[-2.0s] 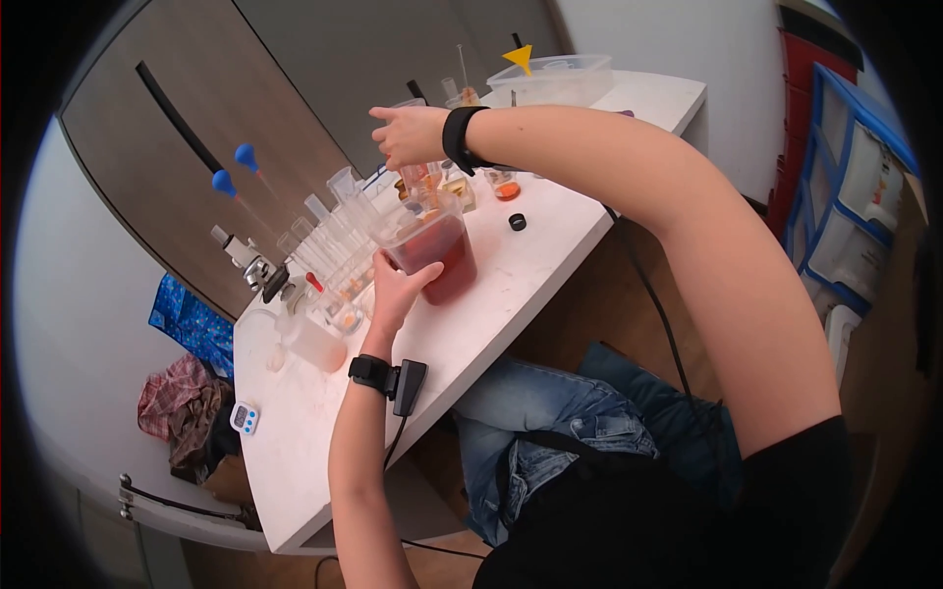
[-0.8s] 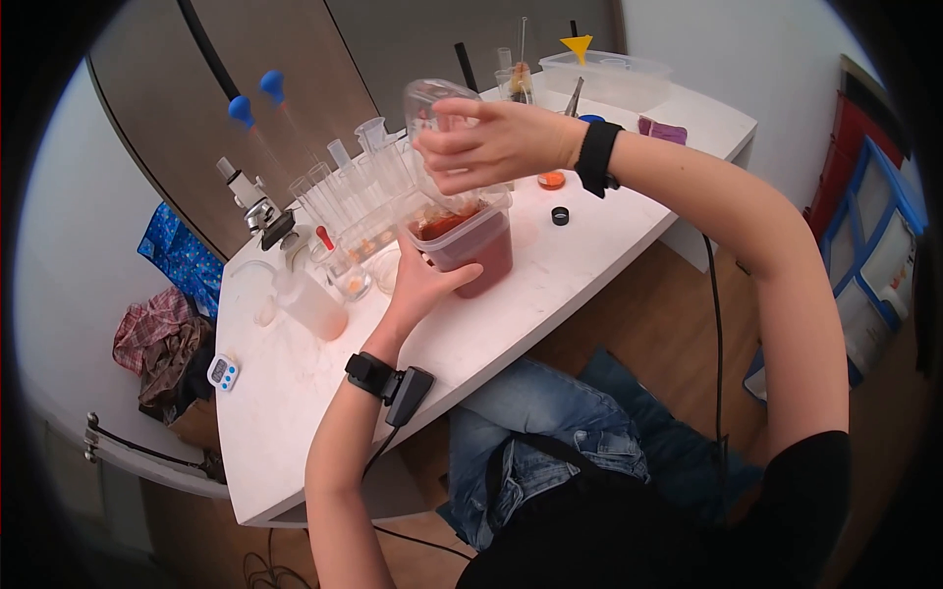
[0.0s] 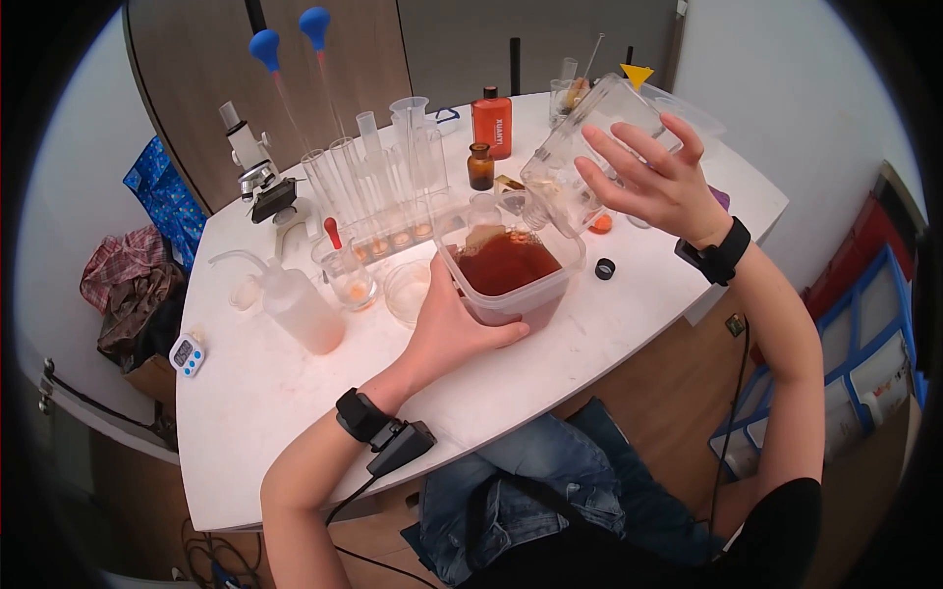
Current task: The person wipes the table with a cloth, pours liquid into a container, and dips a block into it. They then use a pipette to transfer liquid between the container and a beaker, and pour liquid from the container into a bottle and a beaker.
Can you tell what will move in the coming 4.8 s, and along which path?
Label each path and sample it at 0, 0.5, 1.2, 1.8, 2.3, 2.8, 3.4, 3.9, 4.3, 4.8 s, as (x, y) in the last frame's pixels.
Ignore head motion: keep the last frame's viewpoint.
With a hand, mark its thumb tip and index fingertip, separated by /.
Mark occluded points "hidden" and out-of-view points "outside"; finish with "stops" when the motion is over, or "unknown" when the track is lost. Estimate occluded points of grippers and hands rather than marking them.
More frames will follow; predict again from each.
clear flat bottle: (597, 150) (586, 176) (641, 213) (629, 211) stops
black bottle cap: (604, 268) (604, 268) (604, 268) (604, 268) (666, 183) (653, 167) stops
right hand: (614, 158)/(585, 166) (623, 181)/(595, 152) (636, 239)/(647, 217) (614, 292)/(626, 258) (660, 196)/(662, 168) (654, 176)/(651, 157) (642, 187)/(657, 156) (639, 188)/(659, 162) (642, 185)/(658, 165) (645, 186)/(648, 167)

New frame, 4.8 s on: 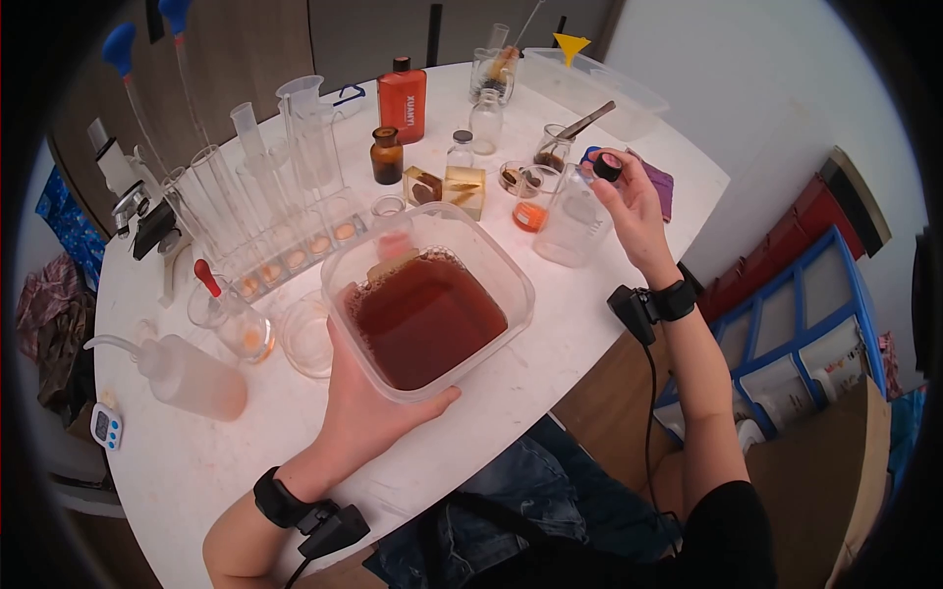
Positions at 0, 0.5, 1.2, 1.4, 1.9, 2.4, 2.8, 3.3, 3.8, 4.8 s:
clear flat bottle: (575, 216) (667, 169) (603, 115) (607, 116) (607, 116) (607, 116) (607, 116) (607, 116) (607, 116) hidden
black bottle cap: (607, 166) (697, 123) (626, 95) stops
resin block with round brown specimen: (423, 186) (423, 186) (423, 186) (423, 186) (423, 186) (423, 186) (418, 181) (451, 110) (501, 101) (428, 227)
left hand: (455, 392)/(367, 286) (454, 396)/(370, 286) (461, 381)/(409, 289) (470, 398)/(392, 265) (460, 392)/(392, 277) (449, 394)/(356, 279) (449, 394)/(359, 277) stops
right hand: (593, 181)/(596, 157) (685, 131)/(686, 114) (616, 103)/(630, 97) (646, 108)/(661, 99) (498, 125)/(501, 116) (401, 176)/(421, 153) (410, 170)/(434, 152) (491, 97)/(484, 76) (503, 54)/(524, 76) (456, 218)/(446, 171)

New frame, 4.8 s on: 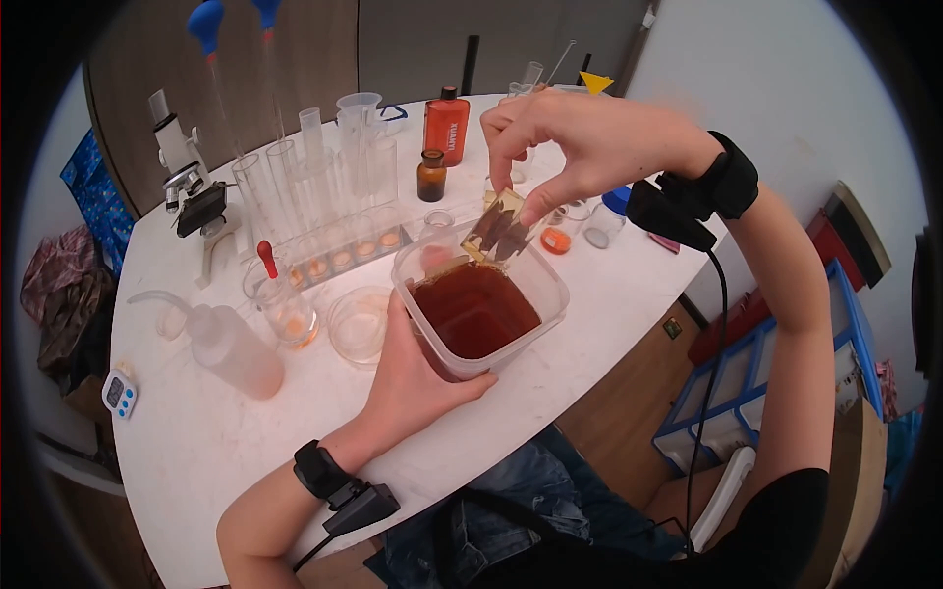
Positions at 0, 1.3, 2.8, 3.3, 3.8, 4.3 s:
resin block with round brown specimen: (500, 231) (468, 259) (469, 271) (475, 271) (469, 279) (468, 282)
right hand: (521, 227)/(511, 191) (489, 238)/(499, 217) (494, 254)/(495, 237) (501, 246)/(501, 231) (497, 260)/(491, 246) (495, 263)/(488, 248)

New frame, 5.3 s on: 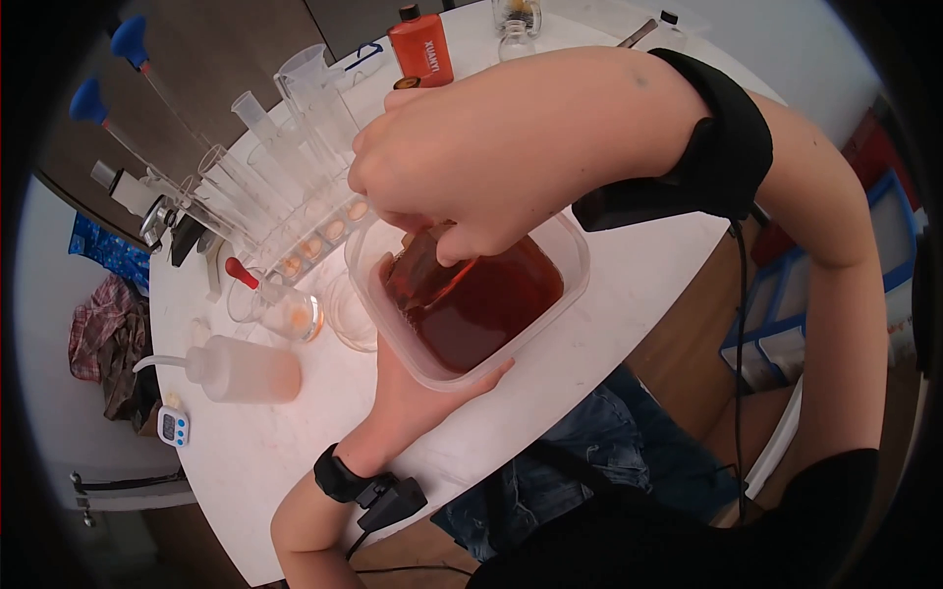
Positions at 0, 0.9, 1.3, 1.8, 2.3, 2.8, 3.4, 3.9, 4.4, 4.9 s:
clear square plastic container: (469, 287) (454, 271) (487, 298) (448, 268) (440, 269) (435, 266) (457, 271) (451, 276) (449, 272) (451, 268)
resin block with round brown specimen: (430, 271) (438, 251) (445, 246) (424, 256) (442, 225) (445, 234) (446, 249) (429, 266) (425, 244) (430, 239)
left hand: (506, 362)/(408, 250) (444, 274)/(458, 246) (501, 353)/(459, 269) (514, 337)/(458, 230) (515, 344)/(435, 226) (514, 343)/(435, 219) (513, 356)/(428, 231) (515, 354)/(429, 238) (510, 348)/(425, 234) (439, 406)/(344, 240)
right hand: (454, 228)/(460, 207) (502, 230)/(468, 199) (512, 224)/(479, 200) (479, 245)/(451, 214) (492, 211)/(472, 178) (483, 221)/(484, 186) (483, 233)/(482, 209) (461, 232)/(460, 209) (465, 212)/(465, 184) (487, 201)/(478, 173)

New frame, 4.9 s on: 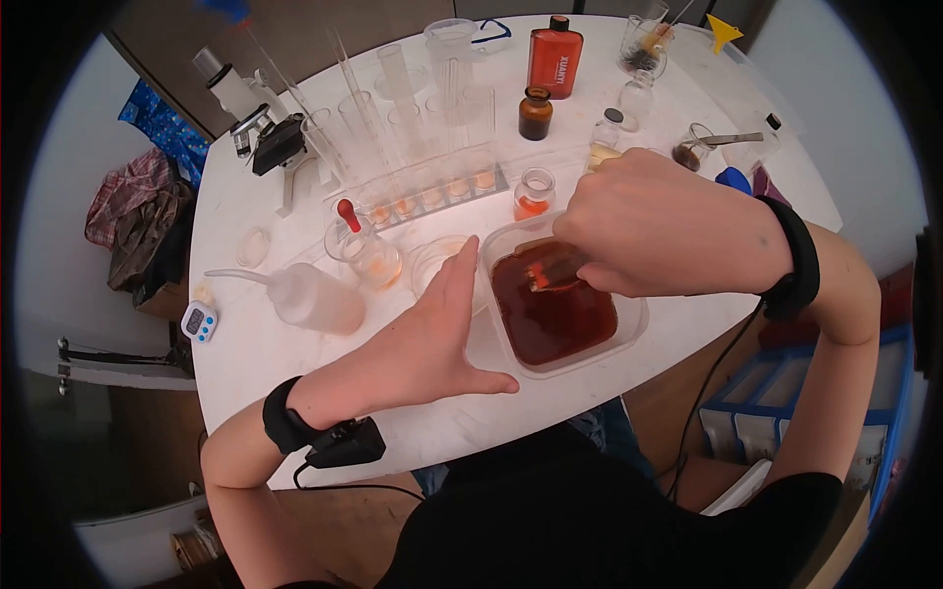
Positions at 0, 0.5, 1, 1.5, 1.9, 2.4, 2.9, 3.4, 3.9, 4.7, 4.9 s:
resin block with round brown specimen: (556, 271) (558, 275) (558, 277) (547, 283) (544, 286) (542, 280) (536, 280) (545, 272) (561, 261) (562, 275) (556, 275)
left hand: (508, 384)/(474, 233) (529, 377)/(511, 245) (531, 376)/(508, 243) (534, 371)/(514, 244) (536, 371)/(517, 242) (539, 365)/(521, 252) (540, 364)/(523, 254) (539, 358)/(525, 248) (538, 369)/(520, 239) (535, 370)/(515, 240) unknown
right hand: (605, 263)/(606, 240) (610, 261)/(597, 242) (606, 273)/(604, 253) (591, 278)/(597, 260) (586, 278)/(590, 262) (581, 272)/(585, 254) (576, 272)/(579, 255) (590, 265)/(590, 250) (596, 246)/(608, 229) (585, 254)/(596, 246) (580, 260)/(592, 246)

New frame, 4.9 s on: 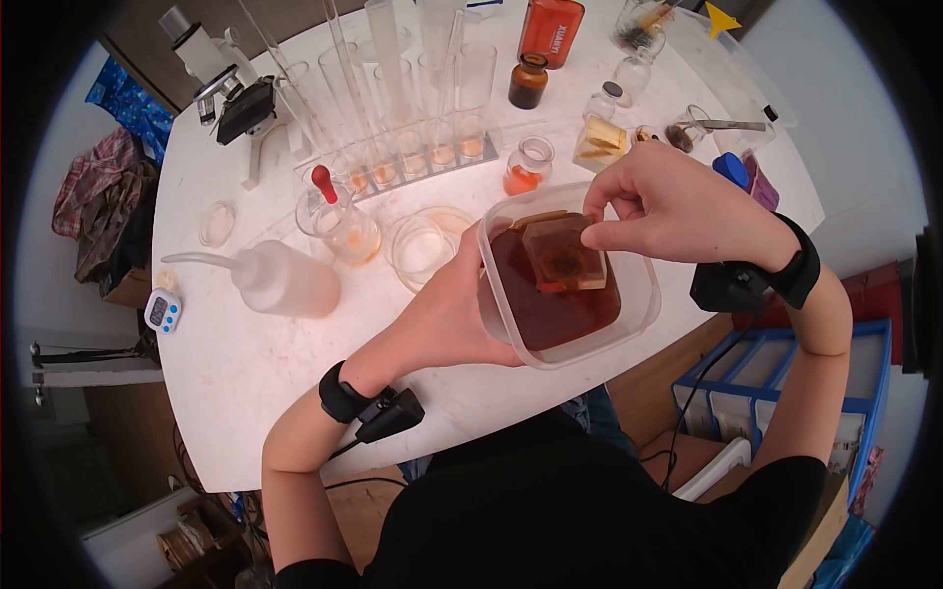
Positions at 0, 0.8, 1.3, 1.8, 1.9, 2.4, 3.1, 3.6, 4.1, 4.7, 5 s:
resin block with round brown specimen: (564, 255) (545, 245) (548, 241) (549, 242) (548, 242) (548, 242) (548, 243) (546, 243) (549, 242) (579, 214) (589, 208)
right hand: (594, 240)/(603, 225) (579, 249)/(588, 234) (581, 245)/(588, 230) (578, 243)/(586, 230) (578, 243)/(586, 230) (576, 242)/(587, 231) (576, 243)/(587, 232) (575, 242)/(586, 232) (589, 245)/(593, 227) (631, 213)/(624, 183) (643, 205)/(639, 173)

